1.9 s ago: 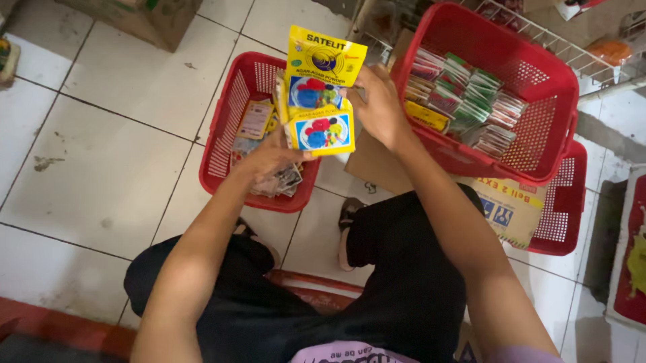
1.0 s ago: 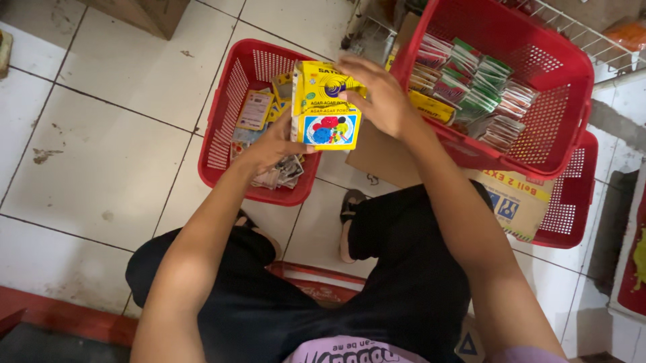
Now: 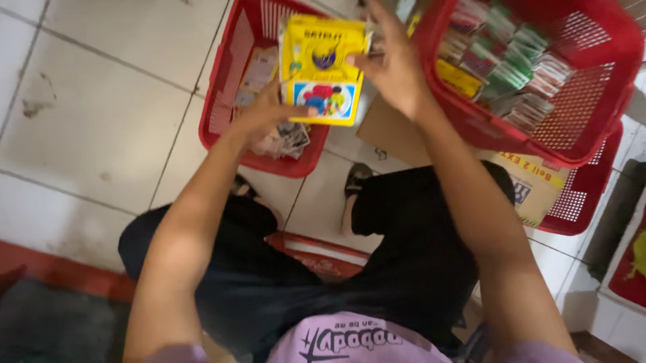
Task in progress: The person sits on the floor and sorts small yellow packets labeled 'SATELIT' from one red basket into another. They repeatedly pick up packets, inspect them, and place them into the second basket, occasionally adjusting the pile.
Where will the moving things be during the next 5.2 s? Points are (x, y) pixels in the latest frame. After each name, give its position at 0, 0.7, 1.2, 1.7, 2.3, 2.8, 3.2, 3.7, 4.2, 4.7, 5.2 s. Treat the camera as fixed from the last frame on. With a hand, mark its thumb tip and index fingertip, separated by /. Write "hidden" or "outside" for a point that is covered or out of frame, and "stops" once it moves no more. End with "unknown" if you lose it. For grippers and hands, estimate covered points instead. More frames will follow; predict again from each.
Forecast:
yellow Satelit agar-agar box: (322, 73) (237, 42) (206, 23) (207, 18) (206, 18) (229, 16) outside (293, 7) (304, 3) (304, 1) (297, 5)
yellow Satelit sachet: hidden hidden hidden hidden (302, 82) (309, 118) (384, 78) (554, 55) (506, 67) (472, 87) (462, 87)
left hand: (314, 114)/(297, 70) (242, 57)/(217, 32) (207, 35)/(186, 20) (216, 42)/(191, 24) (214, 40)/(185, 11) (239, 39)/(208, 6) (258, 48)/(230, 11) (301, 45)/(286, 17) (305, 40)/(288, 7) (309, 36)/(291, 9) (301, 41)/(284, 12)
right hand: (353, 59)/(369, 3) (322, 87)/(321, 73) (292, 94)/(284, 74) (287, 89)/(281, 82) (322, 68)/(316, 69) (326, 103)/(326, 102) (414, 73)/(414, 65) (590, 71)/(600, 56) (537, 77)/(538, 61) (494, 97)/(502, 87) (477, 93)/(484, 86)

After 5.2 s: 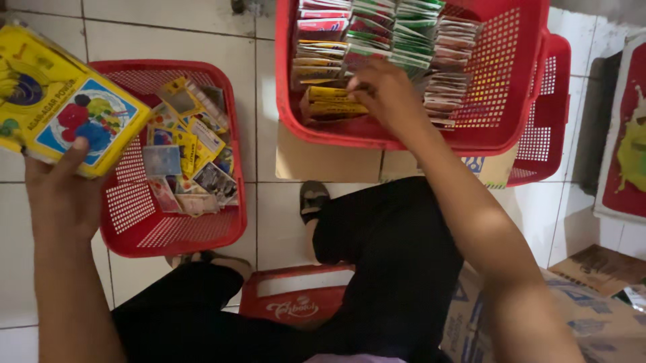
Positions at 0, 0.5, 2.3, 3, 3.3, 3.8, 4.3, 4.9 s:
yellow Satelit agar-agar box: (61, 103) (32, 104) hidden outside outside outside (67, 133) (80, 121)
yellow Satelit sachet: (333, 96) (343, 78) hidden hidden hidden hidden hidden hidden
yellow Satelit sachet: hidden hidden hidden (209, 142) (183, 116) (167, 124) (191, 141) (328, 15)
left hand: (88, 144)/(56, 114) (68, 142)/(33, 113) unknown
right hand: (352, 96)/(355, 86) (376, 71)/(372, 66) (195, 157)/(197, 151) (207, 148)/(221, 140) (189, 118)/(193, 105) (181, 119)/(183, 107) (197, 126)/(201, 100) (377, 42)/(379, 7)

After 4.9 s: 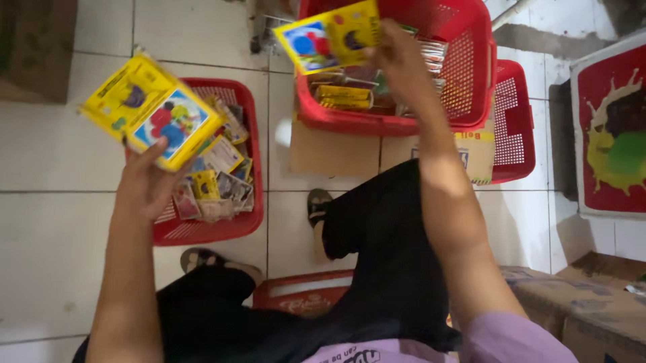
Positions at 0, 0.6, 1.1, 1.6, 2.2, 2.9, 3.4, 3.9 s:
yellow Satelit agar-agar box: (151, 113) (148, 104) (141, 108) (144, 110) (122, 111) (109, 140) (101, 160) (77, 171)
yellow Satelit sachet: (329, 37) (363, 83) (364, 76) (345, 97) hidden hidden hidden hidden
left hand: (167, 143)/(161, 117) (165, 137)/(153, 115) (158, 137)/(147, 118) (159, 138)/(149, 117) (143, 144)/(133, 119) unknown
right hand: (364, 54)/(364, 30) (394, 76)/(386, 66) (396, 71)/(386, 62) (375, 95)/(354, 87) (358, 85)/(361, 87) (344, 80)/(339, 73) (237, 163)/(230, 158) (201, 141)/(192, 132)

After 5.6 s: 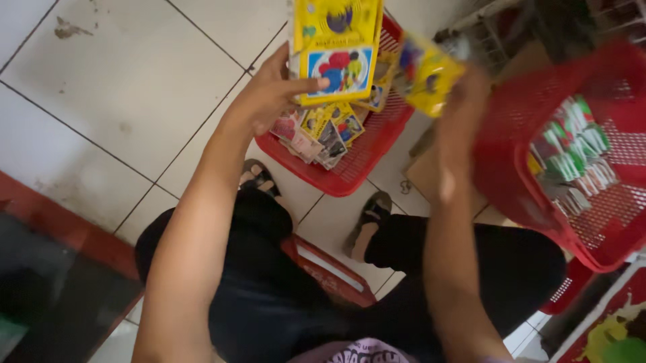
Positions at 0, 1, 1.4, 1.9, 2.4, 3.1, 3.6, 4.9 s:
yellow Satelit agar-agar box: (336, 45) (385, 136) (380, 134) (393, 135) (390, 131) (387, 133) (388, 121) (307, 56)
yellow Satelit sachet: (428, 74) (422, 123) (402, 125) (413, 119) hidden hidden hidden hidden
left hand: (327, 88)/(307, 45) (355, 159)/(370, 117) (357, 160)/(366, 122) (361, 160)/(371, 113) (378, 124)/(373, 100) (371, 115)/(373, 101) (371, 112)/(363, 88) (292, 50)/(276, 29)
right hand: (455, 87)/(457, 71) (458, 105)/(446, 84) (412, 113)/(409, 102) (433, 102)/(433, 79) (406, 123)/(418, 86) (393, 133)/(426, 68) (404, 129)/(416, 109) (348, 120)/(350, 100)

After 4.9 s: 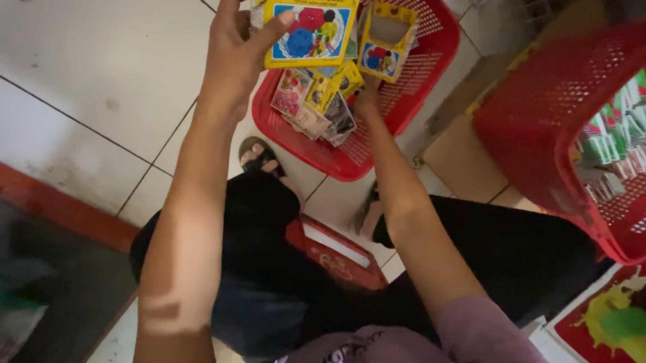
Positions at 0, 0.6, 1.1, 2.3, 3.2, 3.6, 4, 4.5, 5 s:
yellow Satelit agar-agar box: (308, 28) (318, 34) (317, 36) (429, 35) (528, 72) (518, 83) (519, 83) (501, 50) (541, 61)
yellow Satelit sachet: hidden (342, 91) (340, 99) (555, 110) (645, 115) (593, 104) (560, 105) (564, 122) (550, 125)
bunch of yellow Satelit sachets: hidden hidden hidden (523, 44) (549, 78) (543, 76) (526, 75) (529, 79) (519, 86)
left hand: (288, 22)/outside (294, 20)/outside (294, 23)/outside (410, 67)/(433, 45) (498, 120)/(494, 100) (505, 128)/(498, 108) (501, 128)/(491, 111) (482, 96)/(472, 84) (480, 133)/(481, 109)
right hand: (354, 88)/(357, 65) (313, 124)/(312, 114) (342, 106)/(346, 97) (548, 127)/(565, 95) (631, 138)/(644, 134) (592, 128)/(601, 122) (568, 121)/(581, 116) (541, 139)/(549, 118) (528, 139)/(532, 120)

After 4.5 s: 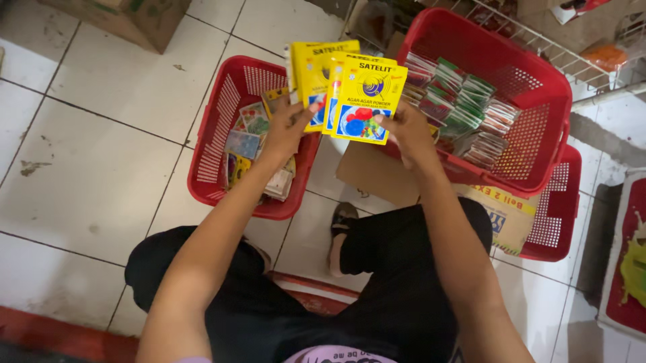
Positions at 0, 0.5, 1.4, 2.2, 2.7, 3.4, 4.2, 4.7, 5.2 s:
yellow Satelit agar-agar box: (315, 81) (338, 76) (283, 117) (260, 143) (257, 140) (263, 130) (259, 117) (253, 114) (253, 107)
yellow Satelit sachet: (369, 101) (364, 106) (490, 102) (436, 110) (439, 110) (428, 109) (420, 114) (425, 117) (416, 121)
bunch of yellow Satelit sachets: (343, 89) (339, 95) (261, 138) (227, 172) (224, 169) (233, 162) (230, 151) (223, 149) (227, 142)
left hand: (317, 109)/(319, 107) (331, 130)/(330, 118) (263, 157)/(266, 145) (236, 186)/(240, 180) (236, 182)/(238, 178) (244, 175)/(245, 169) (242, 166)/(243, 159) (237, 165)/(236, 159) (240, 159)/(239, 152)
right hand: (376, 118)/(375, 105) (367, 122)/(368, 111) (484, 111)/(480, 107) (432, 122)/(436, 118) (450, 126)/(450, 114) (439, 126)/(437, 119) (430, 128)/(431, 129) (434, 135)/(436, 130) (428, 134)/(428, 130)

